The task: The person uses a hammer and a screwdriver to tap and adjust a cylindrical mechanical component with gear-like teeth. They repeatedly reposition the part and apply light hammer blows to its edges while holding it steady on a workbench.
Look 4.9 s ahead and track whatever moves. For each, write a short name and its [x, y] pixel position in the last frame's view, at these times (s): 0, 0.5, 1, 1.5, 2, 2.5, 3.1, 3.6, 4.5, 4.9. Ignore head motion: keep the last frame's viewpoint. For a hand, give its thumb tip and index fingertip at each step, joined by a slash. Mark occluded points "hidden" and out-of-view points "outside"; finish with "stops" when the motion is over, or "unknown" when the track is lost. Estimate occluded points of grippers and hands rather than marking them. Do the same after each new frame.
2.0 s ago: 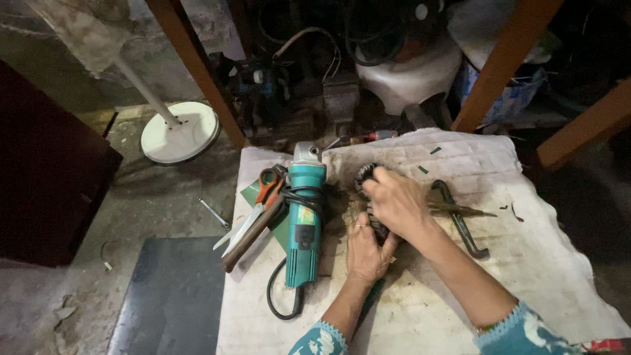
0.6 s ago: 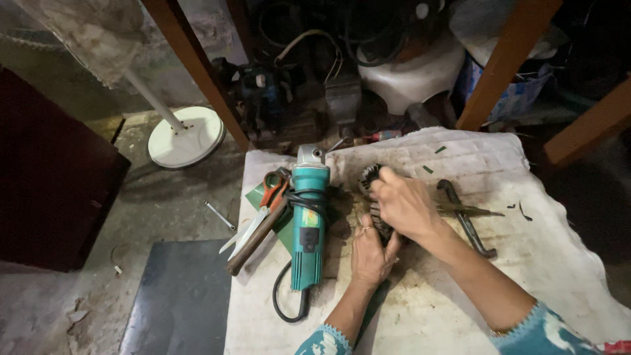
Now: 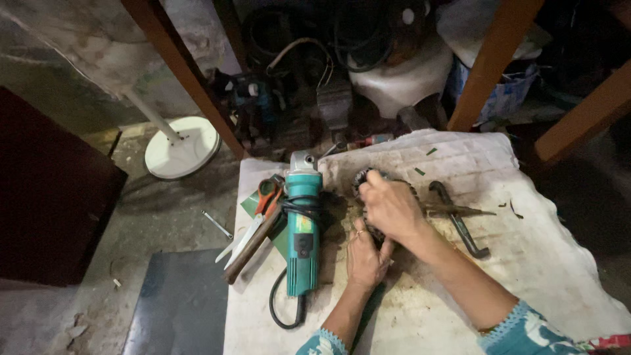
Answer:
large slotted metal stator with shaft: [381, 219] [384, 215] [385, 215] [385, 215] [386, 215] [393, 220] [412, 220] [408, 225] [412, 230] [411, 229]
left hand: [392, 237]/[365, 219] [392, 236]/[367, 221] [392, 238]/[368, 220] [393, 237]/[369, 223] [395, 234]/[369, 221] [408, 238]/[390, 232] [407, 245]/[400, 221] [412, 242]/[396, 218] [426, 257]/[408, 205] [417, 257]/[403, 208]
right hand: [373, 194]/[371, 197] [361, 198]/[363, 198] [365, 197]/[364, 197] [366, 197]/[366, 197] [363, 193]/[365, 194] [372, 192]/[381, 189] [426, 186]/[428, 193] [422, 191]/[425, 197] [409, 189]/[412, 195] [422, 208]/[427, 203]

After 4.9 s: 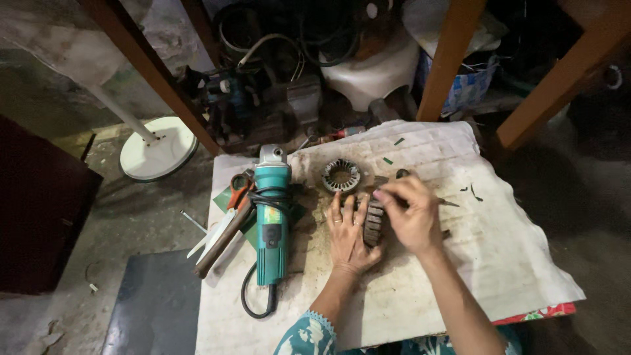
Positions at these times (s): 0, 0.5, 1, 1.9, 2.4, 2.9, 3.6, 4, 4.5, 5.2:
large slotted metal stator with shaft: [375, 215] [378, 210] [374, 206] [374, 201] [370, 206] [371, 206] [375, 209] [369, 208] [368, 202] [345, 201]
small dark piece of sandpaper: hidden [380, 200] [371, 206] [367, 206] hidden hidden hidden hidden hidden [371, 219]
left hand: [381, 241]/[366, 195] [389, 239]/[373, 196] [380, 224]/[363, 193] [376, 218]/[363, 190] [380, 240]/[360, 188] [381, 242]/[361, 190] [381, 245]/[365, 192] [385, 242]/[360, 193] [372, 223]/[357, 193] [366, 220]/[339, 203]
right hand: [379, 193]/[383, 188] [380, 213]/[382, 212] [373, 220]/[376, 214] [367, 222]/[372, 223] [399, 212]/[397, 193] [375, 198]/[379, 197] [378, 188]/[376, 184] [372, 198]/[374, 195] [360, 213]/[365, 213] [358, 217]/[364, 215]

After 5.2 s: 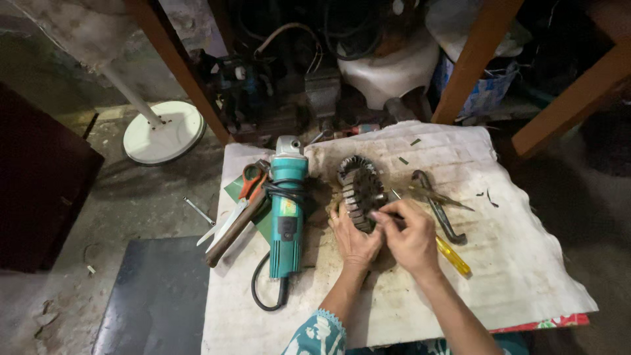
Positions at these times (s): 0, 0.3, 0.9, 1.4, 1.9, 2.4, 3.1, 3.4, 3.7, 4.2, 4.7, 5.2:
small dark piece of sandpaper: [391, 218] [383, 196] [372, 203] [374, 211] [385, 203] [363, 203] [369, 184] [366, 184] [367, 193] [365, 186] [362, 176] [359, 172]
left hand: [382, 218]/[355, 200] [385, 216]/[352, 194] [377, 215]/[347, 198] [373, 211]/[340, 195] [381, 220]/[346, 198] [372, 209]/[350, 199] [383, 218]/[350, 198] [382, 216]/[344, 195] [380, 215]/[340, 194] [382, 218]/[351, 200] [381, 220]/[345, 199] [379, 223]/[346, 199]
right hand: [378, 214]/[384, 213] [367, 191]/[368, 185] [364, 198]/[366, 197] [367, 209]/[369, 208] [381, 200]/[384, 198] [357, 196]/[359, 196] [356, 177]/[360, 180] [355, 176]/[361, 180] [355, 182]/[359, 184] [354, 179]/[360, 181] [352, 171]/[358, 172] [350, 167]/[355, 168]

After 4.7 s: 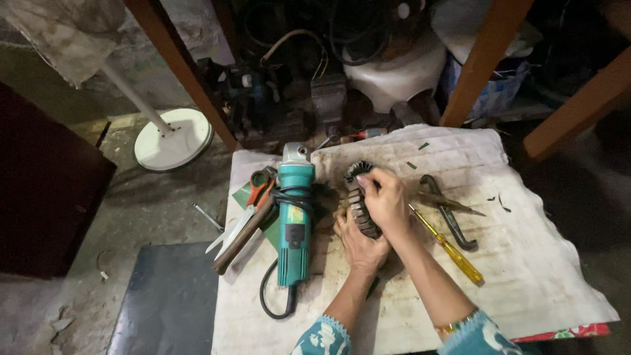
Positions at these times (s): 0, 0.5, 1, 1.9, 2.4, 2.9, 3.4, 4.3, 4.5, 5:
small dark piece of sandpaper: [371, 182] [368, 177] [366, 173] [370, 176] [369, 177] [365, 177] [396, 185] [377, 214] [377, 209] [373, 190]
right hand: [360, 177]/[366, 178] [358, 173]/[364, 174] [354, 167]/[361, 169] [360, 172]/[366, 173] [359, 173]/[366, 173] [357, 175]/[364, 176] [384, 177]/[385, 180] [364, 212]/[369, 198] [363, 207]/[366, 199] [358, 188]/[360, 184]

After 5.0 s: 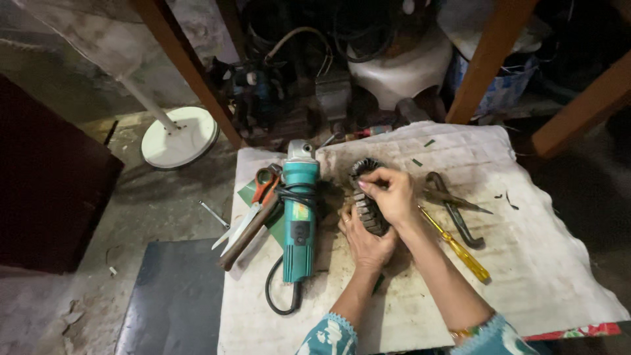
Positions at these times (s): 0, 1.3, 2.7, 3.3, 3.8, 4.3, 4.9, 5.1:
small dark piece of sandpaper: [376, 184] [373, 205] [376, 191] [373, 195] [415, 182] [375, 197] [374, 201] [373, 193]
left hand: [392, 222]/[352, 200] [384, 216]/[353, 200] [394, 221]/[362, 199] [389, 217]/[351, 198] [394, 225]/[352, 201] [375, 211]/[355, 201] [379, 218]/[351, 198] [383, 222]/[370, 200]
right hand: [361, 183]/[363, 178] [364, 201]/[363, 196] [364, 187]/[368, 184] [363, 191]/[364, 184] [400, 172]/[403, 174] [371, 204]/[370, 191] [374, 212]/[369, 198] [374, 206]/[367, 192]

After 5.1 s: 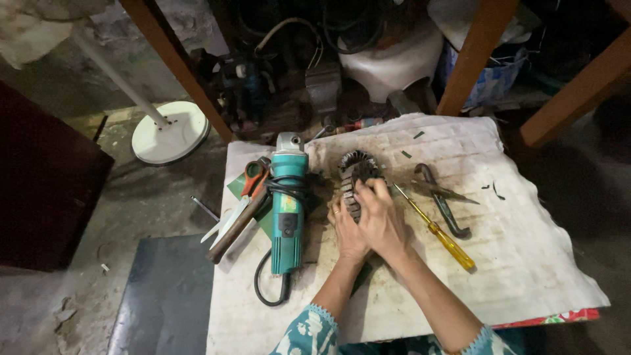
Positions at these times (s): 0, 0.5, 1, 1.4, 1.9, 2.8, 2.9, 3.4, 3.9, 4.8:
small dark piece of sandpaper: [363, 184] [363, 180] [360, 178] [361, 183] [370, 199] [361, 181] [361, 179] [355, 172] stops
left hand: [374, 213]/[362, 191] [377, 216]/[356, 192] [380, 217]/[353, 193] [375, 213]/[343, 193] [381, 210]/[347, 189] [375, 214]/[360, 192] [374, 212]/[345, 193] [379, 216]/[351, 193] [377, 215]/[343, 195] [377, 216]/[360, 193]
right hand: [363, 197]/[356, 183] [364, 191]/[357, 180] [360, 187]/[356, 176] [360, 197]/[357, 183] [371, 209]/[365, 196] [362, 197]/[355, 176] [360, 193]/[355, 176] [356, 185]/[349, 170] [356, 188]/[347, 172] [357, 190]/[348, 173]

